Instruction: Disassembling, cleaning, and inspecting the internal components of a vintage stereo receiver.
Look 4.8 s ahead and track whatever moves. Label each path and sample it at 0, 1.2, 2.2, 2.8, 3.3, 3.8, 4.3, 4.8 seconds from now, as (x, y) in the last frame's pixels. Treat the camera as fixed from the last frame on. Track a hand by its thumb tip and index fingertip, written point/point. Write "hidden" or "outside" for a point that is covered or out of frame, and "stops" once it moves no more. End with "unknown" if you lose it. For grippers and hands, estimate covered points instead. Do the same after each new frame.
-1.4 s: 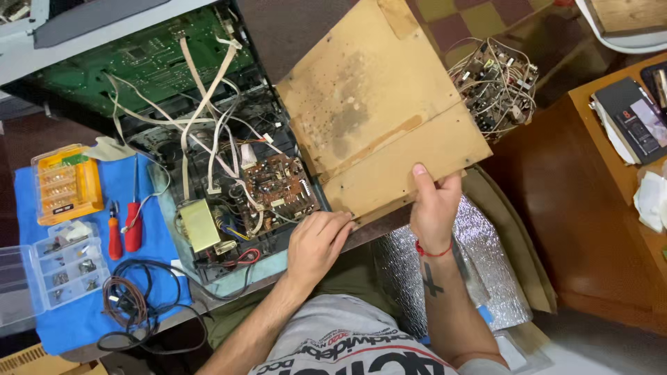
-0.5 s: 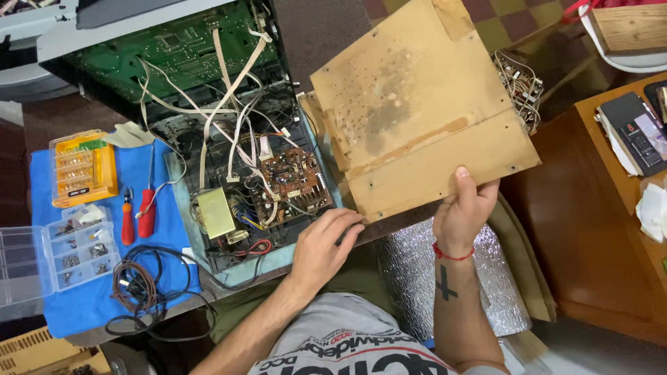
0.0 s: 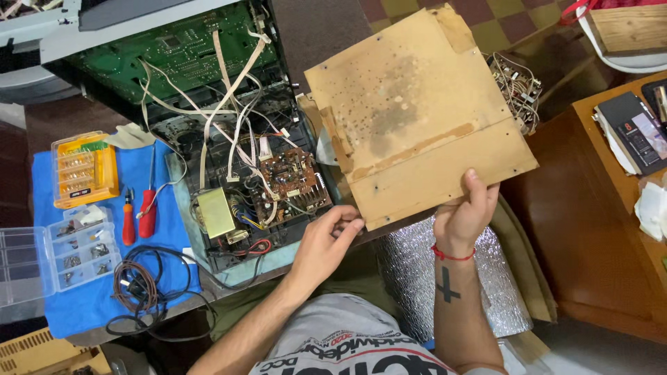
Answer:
stained fiberboard side panel: (419, 120) (403, 108) (479, 74) (489, 77) (474, 87) (414, 98) (382, 102) (363, 105)
left hand: (360, 224)/(359, 214) (365, 188)/(362, 172) (358, 201)/(360, 183) (321, 160)/(325, 141) (331, 161)/(335, 136) (332, 183)/(328, 175) (322, 201)/(315, 197) (330, 207)/(320, 206)
right hand: (475, 170)/(493, 158) (419, 173)/(406, 166) (530, 129)/(533, 113) (555, 128)/(553, 106) (550, 107)/(538, 119) (486, 71)/(487, 60) (468, 58)/(469, 36) (431, 40)/(431, 14)

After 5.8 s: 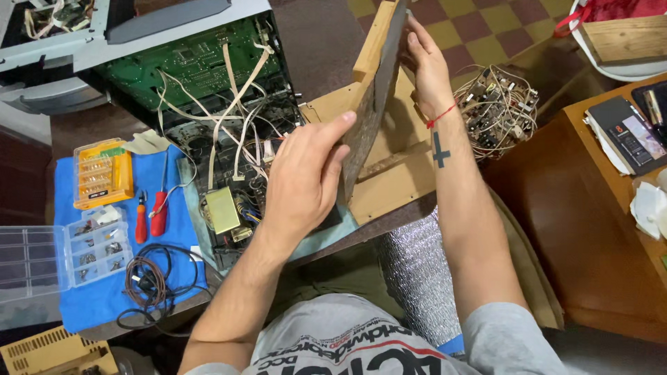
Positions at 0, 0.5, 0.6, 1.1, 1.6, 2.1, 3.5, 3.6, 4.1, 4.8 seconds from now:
stained fiberboard side panel: (370, 99) (367, 104) (366, 104) (369, 104) (369, 97) (345, 98) (320, 109) (317, 111) (326, 112) (328, 122)
left hand: (344, 150)/(348, 117) (348, 146)/(347, 117) (344, 140)/(345, 114) (347, 154)/(347, 132) (371, 164)/(368, 146) (373, 163)/(368, 151) (348, 172)/(345, 167) (347, 174)/(342, 167) (307, 179)/(306, 154) (281, 203)/(286, 193)
right hand: (410, 36)/(407, 18) (343, 212)/(353, 200) (336, 207)/(348, 198) (348, 193)/(358, 195) (356, 195)/(363, 206) (356, 197)/(359, 206) (348, 206)/(355, 205) (347, 208)/(356, 206) (341, 208)/(352, 214) (332, 218)/(348, 211)

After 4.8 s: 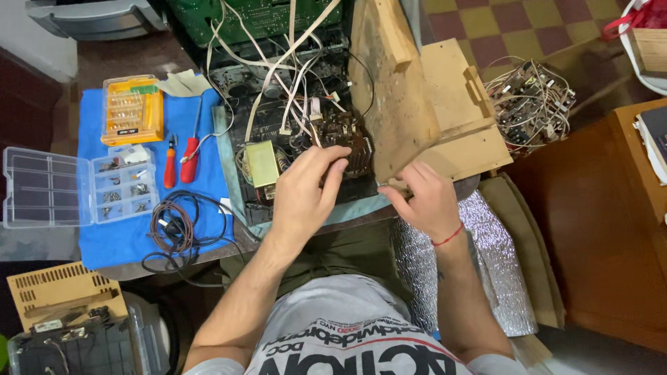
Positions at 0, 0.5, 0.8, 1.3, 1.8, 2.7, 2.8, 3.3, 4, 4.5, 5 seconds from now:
stained fiberboard side panel: (394, 85) (395, 81) (402, 83) (397, 88) (392, 85) (390, 86) (388, 84) (382, 79) (391, 90) stops
left hand: (344, 161)/(350, 152) (344, 160)/(349, 149) (343, 166)/(345, 149) (336, 160)/(340, 154) (353, 205)/(354, 198) (370, 191)/(372, 174) (391, 191)/(395, 159) (407, 170)/(422, 147) (350, 100)/(380, 69) (337, 102)/(382, 70) (338, 97)/(335, 96)
right hand: (381, 188)/(397, 183) (384, 171)/(403, 185) (390, 173)/(404, 182) (386, 179)/(401, 187) (383, 181)/(391, 177) (383, 182)/(389, 183) (385, 182)/(396, 190) (381, 184)/(393, 191) (377, 180)/(390, 182) (376, 181)/(390, 184) (382, 182)/(389, 180)

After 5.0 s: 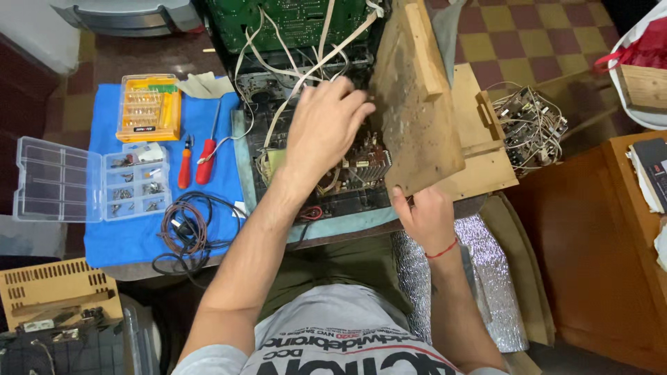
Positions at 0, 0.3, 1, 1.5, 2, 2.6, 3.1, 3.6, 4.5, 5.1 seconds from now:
left hand: (371, 108)/(364, 108) (335, 116)/(331, 120) (351, 106)/(353, 102) (414, 85)/(431, 57) (419, 86)/(435, 63) (402, 91)/(432, 68) (379, 148)/(389, 130) (372, 173)/(371, 141) (341, 202)/(332, 146) (349, 62)/(358, 41)
right hand: (399, 193)/(405, 191) (399, 193)/(406, 195) (401, 192)/(407, 197) (391, 197)/(415, 205) (397, 199)/(406, 206) (393, 203)/(411, 199) (400, 207)/(405, 194) (397, 194)/(410, 201) (395, 197)/(411, 197) (391, 200)/(406, 185)

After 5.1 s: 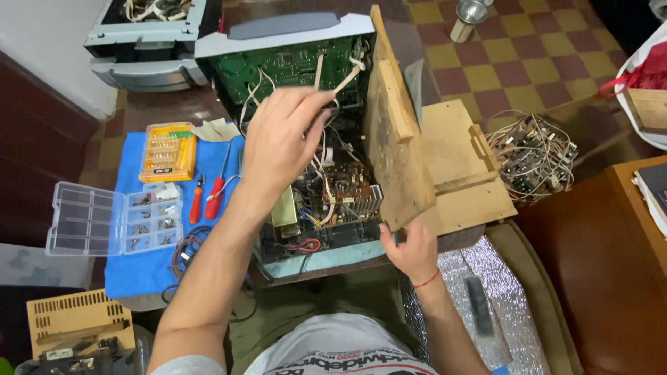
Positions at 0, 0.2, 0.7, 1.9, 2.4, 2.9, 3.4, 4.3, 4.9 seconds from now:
small brown circuit board: (345, 182) (345, 182) (345, 182) (345, 182) (345, 182) (347, 182) (348, 181) (352, 183) (358, 173)
left hand: (326, 114)/(333, 97) (345, 63)/(353, 36) (355, 42)/(372, 10) (352, 45)/(374, 10) (354, 176)/(354, 160) (340, 209)/(335, 184) (344, 215)/(340, 172) (354, 221)/(353, 167) (374, 209)/(367, 148)

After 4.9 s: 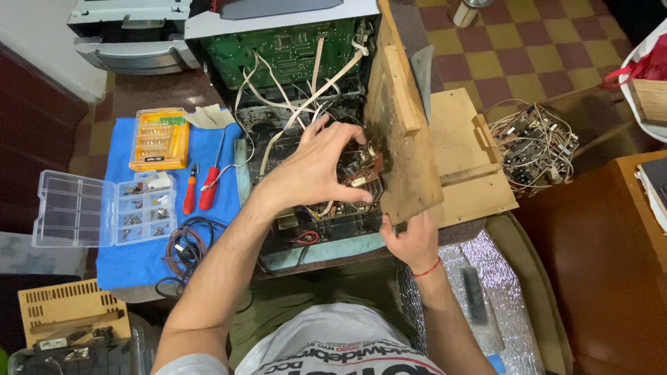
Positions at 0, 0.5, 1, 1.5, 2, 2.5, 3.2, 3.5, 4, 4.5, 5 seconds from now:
small brown circuit board: (357, 165) (352, 144) (349, 145) (357, 191) (349, 187) (321, 166) (309, 180) (314, 183) (338, 179) (338, 179) (352, 183)
left hand: (373, 204)/(367, 139) (353, 146)/(350, 125) (348, 140)/(351, 127) (367, 218)/(368, 173) (342, 218)/(339, 178) (310, 192)/(315, 157) (296, 204)/(297, 174) (307, 207)/(311, 167) (336, 208)/(335, 157) (340, 216)/(334, 174) (353, 213)/(347, 166)

